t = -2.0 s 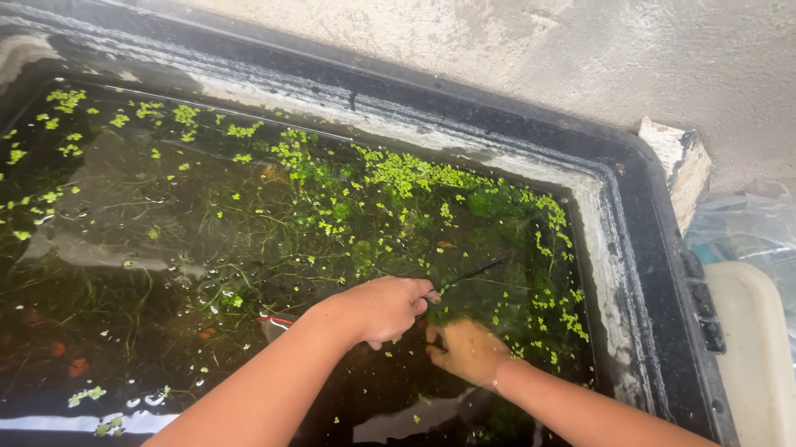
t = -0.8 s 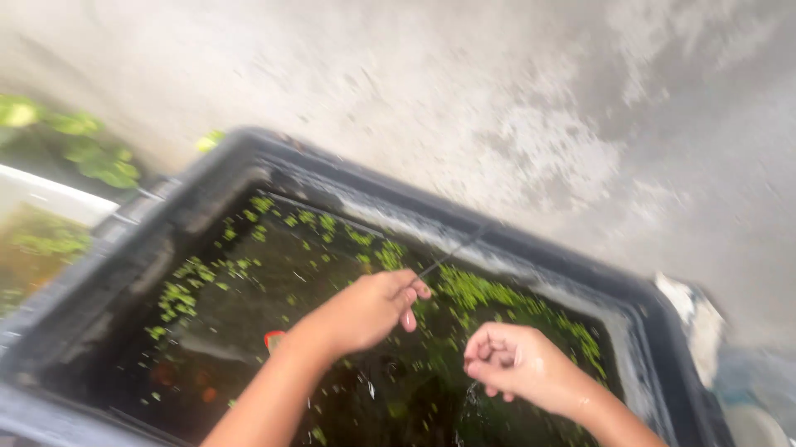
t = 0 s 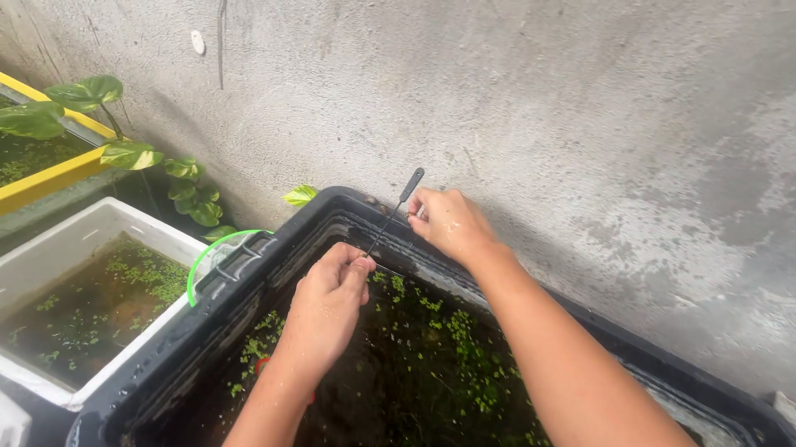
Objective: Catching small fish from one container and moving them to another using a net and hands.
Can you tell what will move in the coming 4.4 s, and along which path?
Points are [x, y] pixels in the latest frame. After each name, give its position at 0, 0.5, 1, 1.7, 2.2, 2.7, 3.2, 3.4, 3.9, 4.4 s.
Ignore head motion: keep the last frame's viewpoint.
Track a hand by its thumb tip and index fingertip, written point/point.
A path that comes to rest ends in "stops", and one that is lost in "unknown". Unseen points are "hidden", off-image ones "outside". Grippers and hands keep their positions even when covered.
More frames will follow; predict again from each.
small red-rimmed fish net with black handle: [363, 258] [361, 248] [363, 249] [359, 250] [359, 250] [360, 250] [358, 247] [359, 247] [357, 244] [353, 244]
left hand: [365, 261]/[370, 271] [359, 249]/[368, 260] [360, 250]/[370, 260] [357, 250]/[366, 262] [356, 249]/[366, 260] [356, 251]/[365, 260] [355, 250]/[365, 259] stops
right hand: [413, 223]/[416, 214] [400, 221]/[402, 214] [410, 220]/[405, 209] [388, 212]/[391, 212] [406, 223]/[408, 218] [391, 218]/[383, 211] [390, 216]/[386, 209] [385, 214]/[387, 209] [391, 206]/[388, 202] [404, 204]/[397, 206]

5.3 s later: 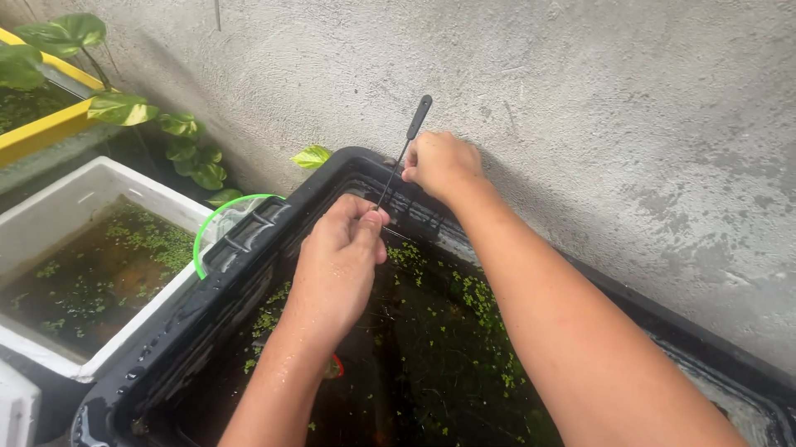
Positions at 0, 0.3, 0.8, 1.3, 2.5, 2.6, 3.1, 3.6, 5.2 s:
small red-rimmed fish net with black handle: [376, 211] [375, 211] [377, 206] [380, 208] [379, 208] [379, 208] [380, 208] [381, 209] [460, 312]
small brown snail: hidden hidden hidden hidden [426, 182] [422, 180] [417, 176] [411, 172] hidden
left hand: [375, 213]/[384, 224] [377, 213]/[385, 226] [377, 212]/[386, 223] [380, 212]/[388, 223] [378, 211]/[388, 224] [378, 211]/[388, 222] [379, 211]/[387, 222] [380, 210]/[390, 224] [450, 297]/[447, 301]
right hand: [405, 180]/[411, 174] [405, 179]/[413, 170] [410, 177]/[417, 167] [412, 172]/[418, 170] [429, 177]/[430, 173] [422, 176]/[427, 172] [405, 174]/[411, 168] [414, 172]/[414, 172] [627, 382]/[620, 340]

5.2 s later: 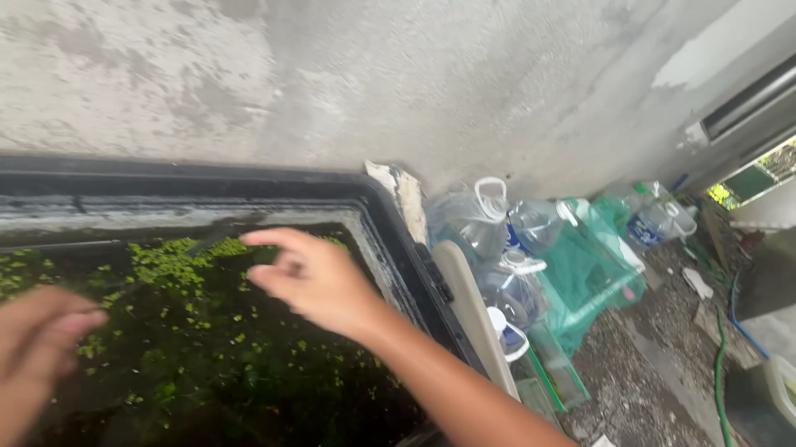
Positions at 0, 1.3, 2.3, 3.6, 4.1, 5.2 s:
small red-rimmed fish net with black handle: [99, 307] [8, 381] outside outside outside outside
left hand: [65, 299]/[71, 305] [145, 344]/[160, 328] [93, 337]/[119, 322] [110, 333]/[124, 326] [108, 336]/[125, 329] [112, 334]/[130, 326]
right hand: [251, 274]/[241, 240] [327, 306]/[315, 305] [325, 343]/[319, 351] [321, 362]/[312, 377] [319, 364]/[288, 369] [316, 347]/[293, 345]

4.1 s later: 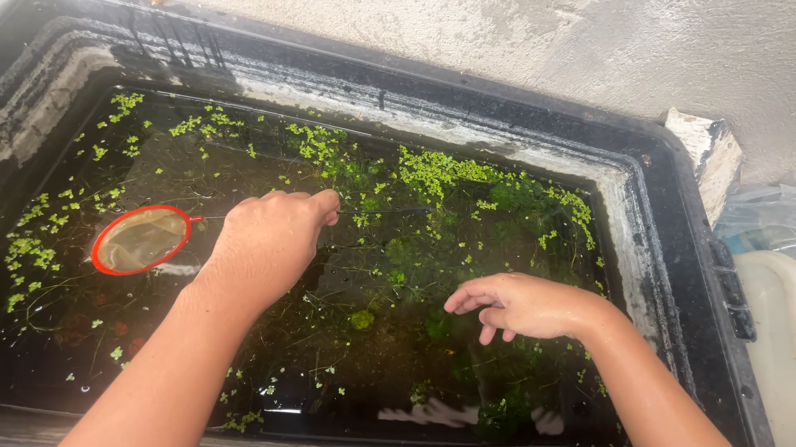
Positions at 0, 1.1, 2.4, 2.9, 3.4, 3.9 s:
left hand: [310, 221]/[323, 219] [313, 220]/[327, 218] [310, 222]/[329, 216] [308, 221]/[331, 216] [337, 214]/[328, 210] [340, 212]/[326, 211]
right hand: [484, 318]/[448, 309] [483, 299]/[458, 286] [462, 315]/[444, 283] [459, 309]/[450, 276] stops

